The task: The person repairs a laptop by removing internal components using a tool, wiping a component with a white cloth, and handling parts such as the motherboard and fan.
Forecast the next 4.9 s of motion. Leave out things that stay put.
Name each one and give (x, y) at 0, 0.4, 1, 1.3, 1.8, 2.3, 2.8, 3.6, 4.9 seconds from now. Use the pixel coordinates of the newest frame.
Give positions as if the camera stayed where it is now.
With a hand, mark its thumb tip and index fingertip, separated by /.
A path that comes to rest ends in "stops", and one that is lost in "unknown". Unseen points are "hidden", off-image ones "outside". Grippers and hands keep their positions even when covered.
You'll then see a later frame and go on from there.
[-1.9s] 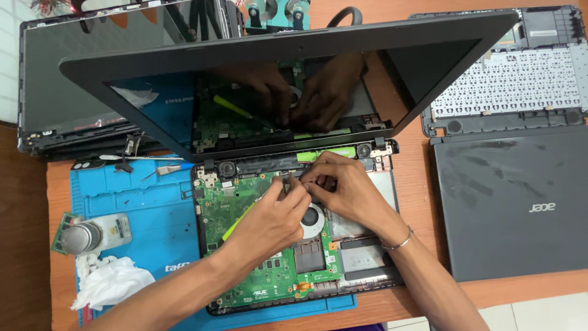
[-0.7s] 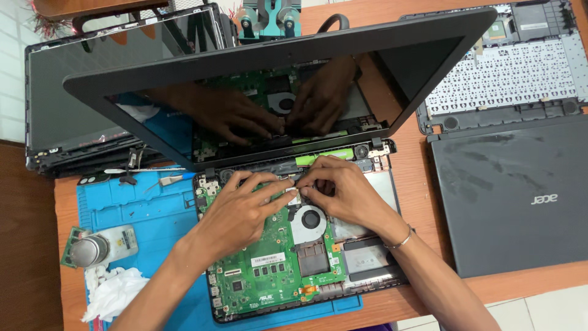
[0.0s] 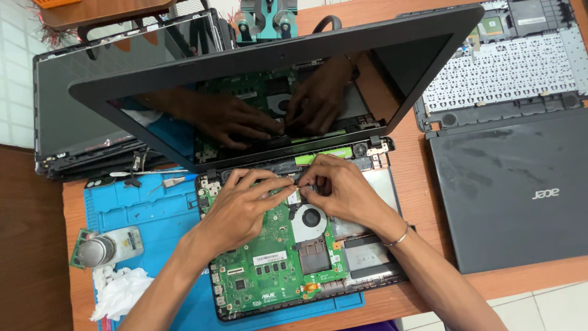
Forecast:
left hand: (258, 207)/(291, 191) (256, 208)/(292, 189) (258, 207)/(294, 191) (259, 206)/(292, 188) (264, 204)/(294, 186) (261, 209)/(294, 186) (279, 213)/(280, 193) (276, 212)/(287, 183) (264, 209)/(286, 185)

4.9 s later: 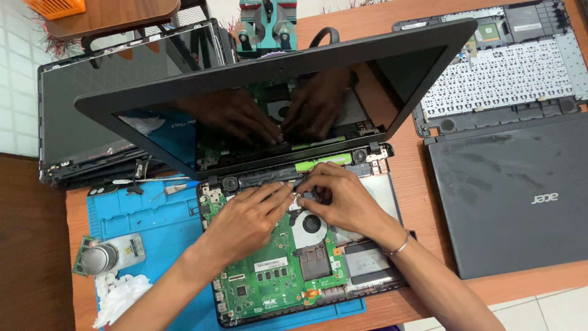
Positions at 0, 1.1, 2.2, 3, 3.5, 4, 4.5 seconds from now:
left hand: (267, 217)/(288, 194) (269, 217)/(291, 192) (268, 218)/(292, 192) (270, 217)/(293, 191) (282, 219)/(286, 196) (279, 220)/(282, 198) (275, 220)/(287, 193)

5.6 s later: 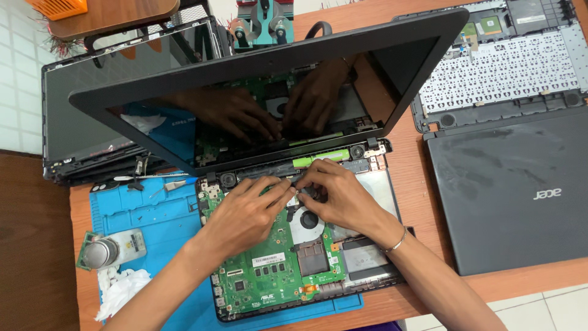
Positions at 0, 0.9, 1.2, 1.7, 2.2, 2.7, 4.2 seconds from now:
left hand: (268, 213)/(290, 186) (272, 211)/(290, 187) (277, 213)/(281, 191) (279, 221)/(282, 196) (276, 216)/(287, 189) (272, 220)/(275, 203) (277, 222)/(287, 199)
right hand: (301, 197)/(301, 188) (301, 197)/(301, 187) (301, 197)/(301, 187) (301, 199)/(301, 188) (302, 202)/(299, 190) (308, 205)/(302, 194) (313, 208)/(307, 196)

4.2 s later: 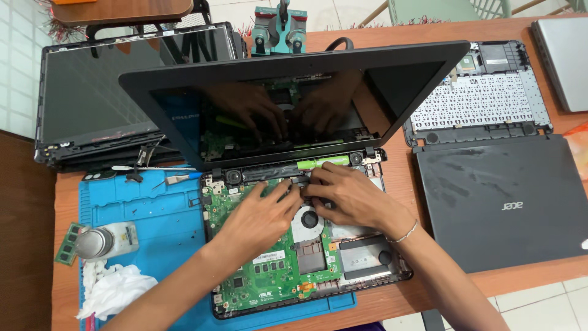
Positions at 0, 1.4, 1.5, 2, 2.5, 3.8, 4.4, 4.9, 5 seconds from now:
left hand: (280, 218)/(291, 197) (280, 210)/(285, 195) (277, 211)/(285, 196) (271, 211)/(291, 189) (274, 212)/(289, 191) (316, 208)/(320, 183) (310, 198)/(309, 183) (316, 197)/(313, 186) (313, 199)/(309, 188)
right hand: (316, 206)/(310, 194) (336, 209)/(321, 190) (337, 208)/(319, 185) (339, 212)/(323, 188) (348, 207)/(335, 177) (362, 208)/(356, 183) (364, 209)/(355, 177) stops

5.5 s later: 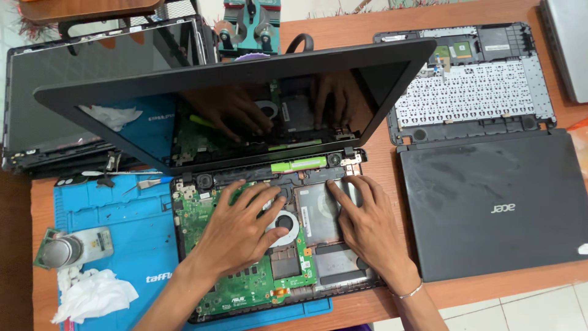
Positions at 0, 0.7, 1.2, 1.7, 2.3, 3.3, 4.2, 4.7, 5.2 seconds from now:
left hand: (285, 231)/(280, 201) (279, 219)/(272, 199) (281, 226)/(273, 198) (282, 225)/(273, 196) (289, 244)/(287, 212) (263, 291)/(272, 276) (257, 304)/(262, 286) stops
right hand: (344, 212)/(330, 180) (345, 212)/(330, 182) (347, 213)/(333, 182) (324, 236)/(323, 205) (311, 272)/(303, 227) (314, 280)/(304, 224) (300, 299)/(283, 283) (281, 290)/(276, 280) (280, 289)/(279, 282)

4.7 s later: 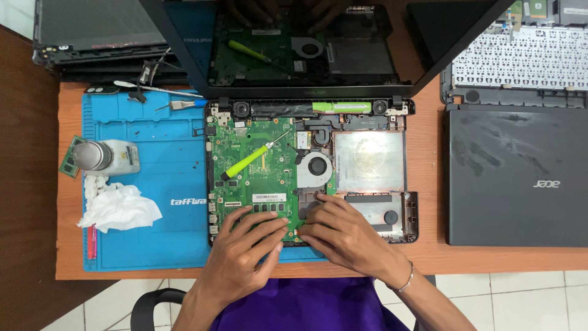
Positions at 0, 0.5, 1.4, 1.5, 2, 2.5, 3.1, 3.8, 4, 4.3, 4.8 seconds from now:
left hand: (278, 246)/(286, 230) (279, 245)/(286, 230) (280, 245)/(286, 230) (279, 246)/(286, 230) (287, 260)/(300, 230) (281, 257)/(300, 226) (282, 260)/(298, 230) (285, 260)/(294, 232) (280, 258)/(297, 228) (280, 260)/(290, 228) (281, 261)/(287, 235)
right hand: (306, 240)/(302, 229) (304, 238)/(305, 232) (306, 239)/(304, 231) (306, 241)/(303, 228) (312, 239)/(310, 229) (315, 238)/(312, 232) (316, 239)/(313, 232) (320, 246)/(307, 234) (320, 249)/(305, 235) (323, 249)/(308, 237) (324, 248)/(304, 236)

